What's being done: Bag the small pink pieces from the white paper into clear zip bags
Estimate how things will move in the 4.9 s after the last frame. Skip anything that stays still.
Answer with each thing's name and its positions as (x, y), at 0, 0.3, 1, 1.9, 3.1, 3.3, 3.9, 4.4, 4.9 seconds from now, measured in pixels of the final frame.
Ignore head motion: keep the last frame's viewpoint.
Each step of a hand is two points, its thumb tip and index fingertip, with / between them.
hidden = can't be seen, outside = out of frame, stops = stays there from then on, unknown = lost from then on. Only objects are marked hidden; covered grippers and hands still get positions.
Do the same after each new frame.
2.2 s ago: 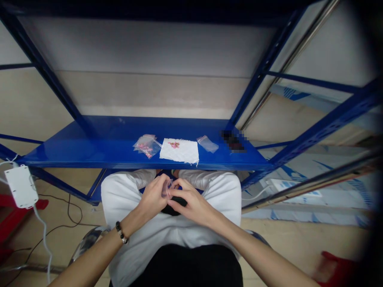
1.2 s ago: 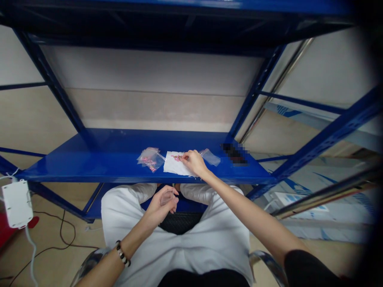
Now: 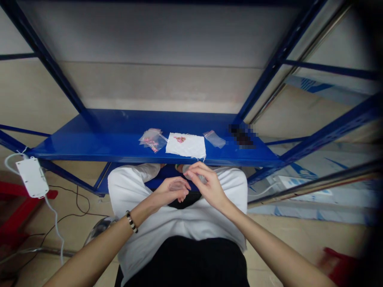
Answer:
small pink piece: hidden hidden (184, 137) (185, 160) hidden hidden hidden hidden hidden
small pink piece: hidden hidden hidden hidden hidden hidden (182, 140) (187, 139) (180, 182)
left hand: (191, 192)/(190, 190) (189, 188)/(189, 187) (188, 186)/(188, 186) (188, 189)/(188, 188) (187, 184)/(187, 185) (185, 181)/(187, 185) (185, 181)/(187, 185) (185, 182)/(186, 185) (187, 188)/(186, 190)
right hand: (190, 174)/(185, 177) (195, 138)/(192, 136) (188, 136)/(185, 137) (187, 160)/(186, 160) (190, 138)/(188, 138) (184, 139)/(183, 140) (185, 138)/(185, 140) (188, 140)/(187, 141) (182, 183)/(181, 184)

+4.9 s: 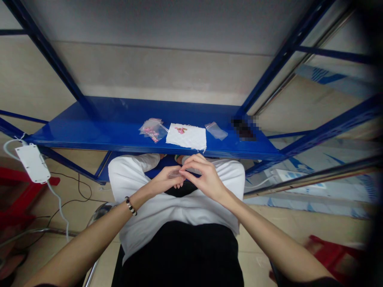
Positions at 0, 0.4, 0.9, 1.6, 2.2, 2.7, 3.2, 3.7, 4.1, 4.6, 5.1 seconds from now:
clear zip bag: (174, 175) (174, 177) (175, 175) (173, 173) (173, 172) (173, 172) (176, 177) (177, 178) (175, 182) (177, 184) (170, 176)
small pink piece: hidden hidden hidden hidden (182, 129) (188, 127) (182, 173) (182, 172) hidden hidden hidden
left hand: (187, 176)/(186, 178) (189, 179)/(186, 182) (188, 178)/(188, 179) (187, 174)/(187, 176) (186, 173)/(186, 175) (185, 172)/(186, 174) (190, 181)/(188, 178) (191, 183)/(191, 179) (190, 178)/(188, 184) (184, 173)/(191, 187) (174, 162)/(185, 164)
right hand: (183, 171)/(181, 172) (181, 173)/(179, 174) (188, 161)/(185, 165) (182, 128)/(183, 129) (184, 130)/(184, 132) (190, 130)/(187, 132) (184, 172)/(183, 171) (183, 174)/(182, 174) (185, 171)/(181, 165) (187, 167)/(183, 162) (195, 142)/(191, 136)

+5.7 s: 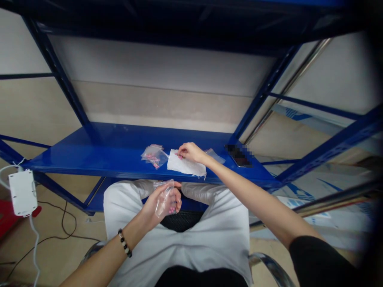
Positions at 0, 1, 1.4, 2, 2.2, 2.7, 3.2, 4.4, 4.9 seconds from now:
clear zip bag: (166, 199) (164, 198) (164, 198) (174, 209) (174, 212) (175, 216) (173, 207) (173, 207) (179, 218)
small pink piece: hidden hidden (178, 158) (182, 198) (181, 203) hidden hidden hidden hidden
small pink piece: hidden hidden hidden hidden hidden hidden hidden (188, 155) (185, 199)
left hand: (169, 183)/(180, 186) (168, 183)/(178, 186) (168, 183)/(179, 186) (189, 212)/(190, 213) (191, 213)/(188, 220) (191, 214)/(190, 221) (177, 193)/(185, 196) (183, 197)/(189, 202) (193, 212)/(195, 219)
right hand: (182, 153)/(179, 156) (180, 159)/(179, 160) (180, 159)/(179, 160) (184, 198)/(184, 199) (182, 202)/(182, 202) (183, 201)/(180, 208) (195, 180)/(195, 168) (187, 157)/(188, 157) (188, 200)/(183, 197)

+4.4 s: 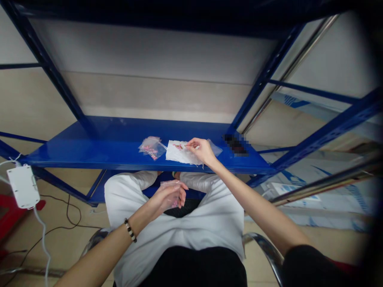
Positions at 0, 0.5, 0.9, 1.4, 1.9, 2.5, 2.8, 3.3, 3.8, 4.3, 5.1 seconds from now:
clear zip bag: (171, 195) (177, 205) (177, 205) (176, 205) (185, 188) (181, 186) (184, 188) (186, 191) (182, 195) stops
small pink piece: (186, 146) (183, 187) (181, 191) hidden hidden hidden hidden hidden hidden hidden hidden
left hand: (181, 185)/(187, 190) (191, 199)/(193, 205) (190, 199)/(194, 210) (189, 203)/(192, 211) (192, 199)/(196, 195) (189, 198)/(189, 194) (190, 198)/(190, 189) (178, 181)/(178, 186) (180, 185)/(180, 188) stops
right hand: (185, 148)/(186, 148) (186, 188)/(181, 185) (183, 192)/(182, 192) (183, 196)/(180, 200) (191, 179)/(191, 182) (189, 181)/(188, 180) (191, 179)/(190, 184) (189, 181)/(190, 186) (184, 186)/(182, 190) (183, 188)/(182, 193) (185, 184)/(184, 191)

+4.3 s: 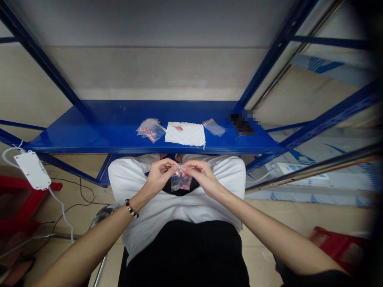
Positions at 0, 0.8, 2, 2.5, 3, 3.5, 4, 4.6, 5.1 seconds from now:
clear zip bag: (181, 178) (180, 176) (180, 178) (182, 172) (180, 177) (179, 178) (181, 173) (183, 175) (180, 168)
right hand: (181, 168)/(180, 172) (183, 164)/(182, 170) (181, 166)/(183, 173) (188, 161)/(189, 169) (183, 166)/(184, 176) (181, 167)/(182, 175) (184, 163)/(185, 170) (184, 161)/(184, 168) (186, 159)/(182, 162)

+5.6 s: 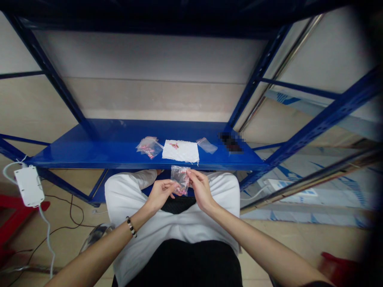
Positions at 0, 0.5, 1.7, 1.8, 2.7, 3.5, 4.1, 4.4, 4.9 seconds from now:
clear zip bag: (180, 180) (180, 179) (146, 147) (148, 143) (151, 145) (148, 144) stops
clear zip bag: (207, 146) (207, 146) (207, 146) (207, 146) (207, 146) (205, 142) (177, 180) (172, 184) (170, 189)
left hand: (180, 184)/(181, 186) (184, 189)/(182, 187) (154, 151)/(152, 148) (150, 142)/(150, 145) (150, 146)/(153, 138) (173, 189)/(182, 192) (175, 185)/(176, 180) (178, 190)/(177, 174) (174, 193)/(177, 192)
right hand: (188, 171)/(182, 173) (187, 170)/(182, 172) (187, 168)/(185, 164) (187, 168)/(186, 164) (198, 161)/(200, 150) (209, 134)/(206, 137) (183, 178)/(182, 181) (180, 183)/(178, 186) (176, 193)/(173, 195)

